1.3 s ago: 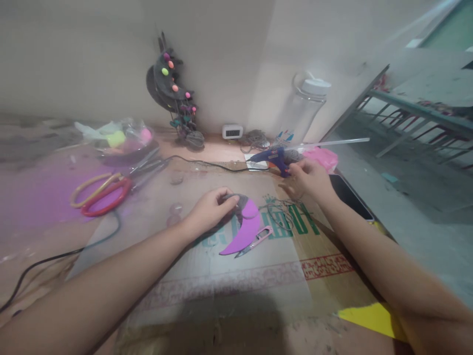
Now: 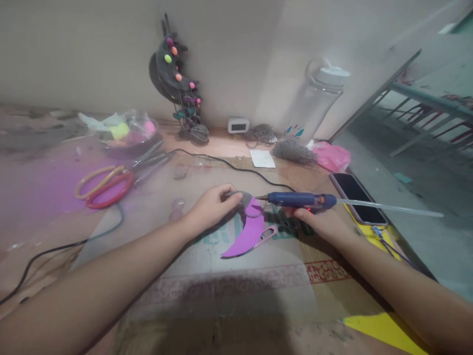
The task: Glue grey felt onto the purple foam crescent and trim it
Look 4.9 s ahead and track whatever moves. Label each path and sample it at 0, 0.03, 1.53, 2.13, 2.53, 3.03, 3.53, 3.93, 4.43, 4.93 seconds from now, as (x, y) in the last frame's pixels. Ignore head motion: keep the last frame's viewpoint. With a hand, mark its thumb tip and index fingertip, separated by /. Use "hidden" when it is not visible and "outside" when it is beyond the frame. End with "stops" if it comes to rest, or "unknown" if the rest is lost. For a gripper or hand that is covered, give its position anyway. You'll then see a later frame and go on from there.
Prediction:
blue hot glue gun: (297, 200) (294, 203) (284, 214) (284, 214) (284, 214) (286, 212) (287, 209) (289, 208) (290, 205) (290, 204)
right hand: (290, 209)/(290, 214) (288, 211)/(288, 215) (273, 223)/(279, 223) (274, 222)/(281, 221) (274, 222)/(282, 221) (277, 220)/(281, 218) (278, 216)/(281, 217) (278, 215)/(285, 215) (280, 212)/(285, 212) (281, 210)/(288, 211)

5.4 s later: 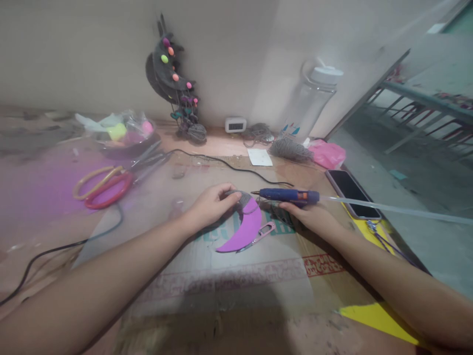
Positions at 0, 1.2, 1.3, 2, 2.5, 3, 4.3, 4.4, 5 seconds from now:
blue hot glue gun: (287, 195) (282, 149) stops
grey yarn strand: hidden (277, 199) (277, 199) (281, 206) (266, 213) (258, 209) (258, 206) (258, 209) (257, 210)
left hand: (242, 194)/(236, 203) (242, 193)/(235, 202) (243, 193)/(236, 203) (243, 193)/(236, 203) (244, 194)/(238, 202) (243, 191)/(237, 201) (244, 196)/(239, 205) (245, 197)/(239, 206) (247, 203)/(242, 212)
right hand: (280, 202)/(284, 202) (286, 166)/(289, 160) (288, 174)/(289, 169) (293, 211)/(288, 211) (260, 220)/(260, 198) (261, 213)/(260, 214) (260, 211)/(257, 204) (261, 209)/(260, 208) (260, 207)/(260, 210)

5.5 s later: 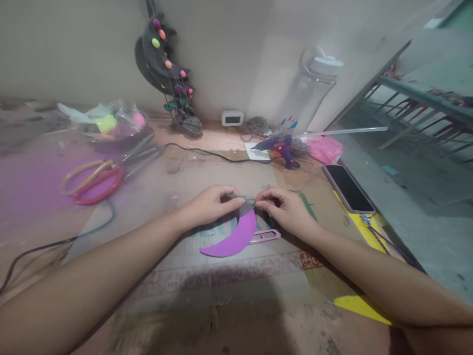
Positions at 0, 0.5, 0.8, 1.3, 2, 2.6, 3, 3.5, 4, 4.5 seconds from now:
purple foam crescent with grey tip: (245, 229) (247, 232) (250, 231) (249, 219) (252, 223) (253, 228) (254, 231) (255, 234) (253, 218) (251, 225)
grey yarn strand: (254, 205) (254, 204) (255, 196) (260, 196) (259, 197) (259, 202) (259, 201) (256, 201) (261, 193) (259, 199)
left hand: (245, 201)/(239, 209) (248, 204)/(240, 211) (246, 197)/(238, 207) (245, 190)/(236, 200) (245, 196)/(236, 206) (248, 200)/(239, 210) (248, 203)/(240, 212) (248, 203)/(240, 213) (243, 190)/(238, 202) (247, 201)/(244, 202)
right hand: (257, 202)/(257, 205) (258, 201)/(257, 205) (261, 197)/(254, 194) (256, 205)/(259, 214) (261, 201)/(258, 190) (261, 198)/(261, 204) (260, 199)/(262, 207) (258, 201)/(256, 204) (259, 203)/(260, 211) (255, 209)/(257, 218)

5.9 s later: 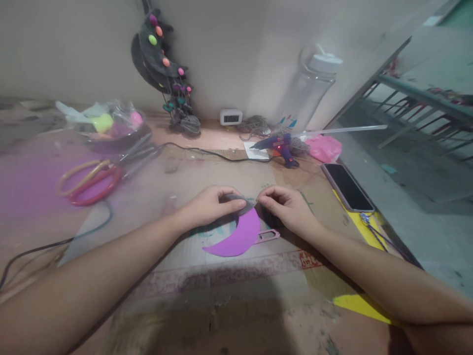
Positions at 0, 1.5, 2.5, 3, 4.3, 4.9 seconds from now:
purple foam crescent with grey tip: (248, 229) (247, 227) (250, 234) (247, 229) (245, 210) (239, 222)
pink thread snips: (262, 236) (262, 236) (262, 236) (262, 236) (251, 242) (269, 197)
grey yarn strand: (256, 201) (255, 203) (255, 205) (264, 200) (271, 193) (271, 193)
left hand: (248, 203)/(243, 209) (248, 202)/(242, 208) (249, 208)/(246, 213) (245, 197)/(240, 206) (240, 187)/(234, 193) (241, 196)/(236, 201)
right hand: (258, 199)/(259, 203) (256, 204)/(255, 207) (255, 204)/(256, 213) (269, 192)/(266, 198) (260, 249)/(257, 240) (269, 202)/(262, 189)

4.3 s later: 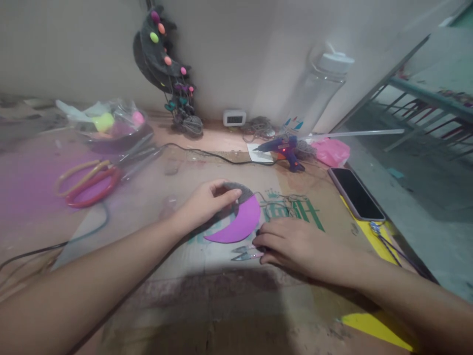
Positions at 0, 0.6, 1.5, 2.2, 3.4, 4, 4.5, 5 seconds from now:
purple foam crescent with grey tip: (247, 217) (241, 230) (240, 235) (240, 235) (244, 232) (251, 233) (248, 234) (243, 239)
pink thread snips: (253, 253) (274, 205) (259, 210) (263, 210) (270, 203) (275, 217) (275, 220) (282, 198)
grey yarn strand: (276, 199) (276, 199) hidden hidden hidden (262, 210) (262, 219) (264, 217)
left hand: (243, 192)/(235, 199) (244, 202)/(238, 207) (244, 208)/(240, 212) (245, 208)/(240, 213) (239, 197)/(240, 190) (249, 205)/(244, 202) (250, 203)/(242, 216) (247, 202)/(238, 212)
right hand: (263, 260)/(259, 249) (274, 209)/(265, 194) (264, 215)/(257, 203) (268, 214)/(259, 202) (268, 208)/(262, 193) (261, 223)/(258, 213) (258, 224)/(261, 228) (284, 206)/(272, 195)

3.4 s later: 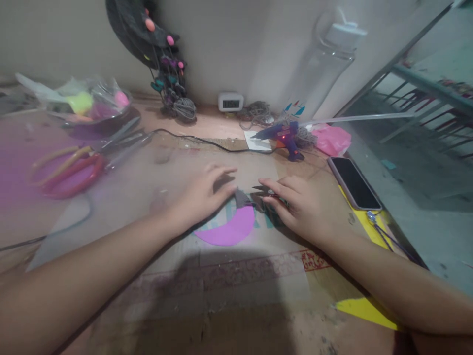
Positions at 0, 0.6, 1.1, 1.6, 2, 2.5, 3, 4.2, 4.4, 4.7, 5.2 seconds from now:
purple foam crescent with grey tip: (241, 223) (248, 224) (245, 225) (240, 231) (240, 232) stops
pink thread snips: (268, 192) (274, 207) (274, 211) (283, 186) (265, 201) (261, 204) (261, 204) (264, 207) (264, 207) (262, 208) (266, 204)
left hand: (235, 187)/(237, 180) (247, 194)/(241, 192) (247, 193)/(239, 207) (244, 191)/(234, 202) (245, 196)/(236, 205) (246, 196)/(237, 205) stops
right hand: (267, 198)/(260, 182) (258, 214)/(256, 203) (255, 214)/(258, 219) (284, 195)/(271, 184) (269, 205)/(258, 195) (266, 209)/(257, 198) (266, 210)/(256, 199) (268, 211)/(257, 201) (267, 212)/(256, 202) (268, 213)/(256, 202) (270, 208)/(259, 202)

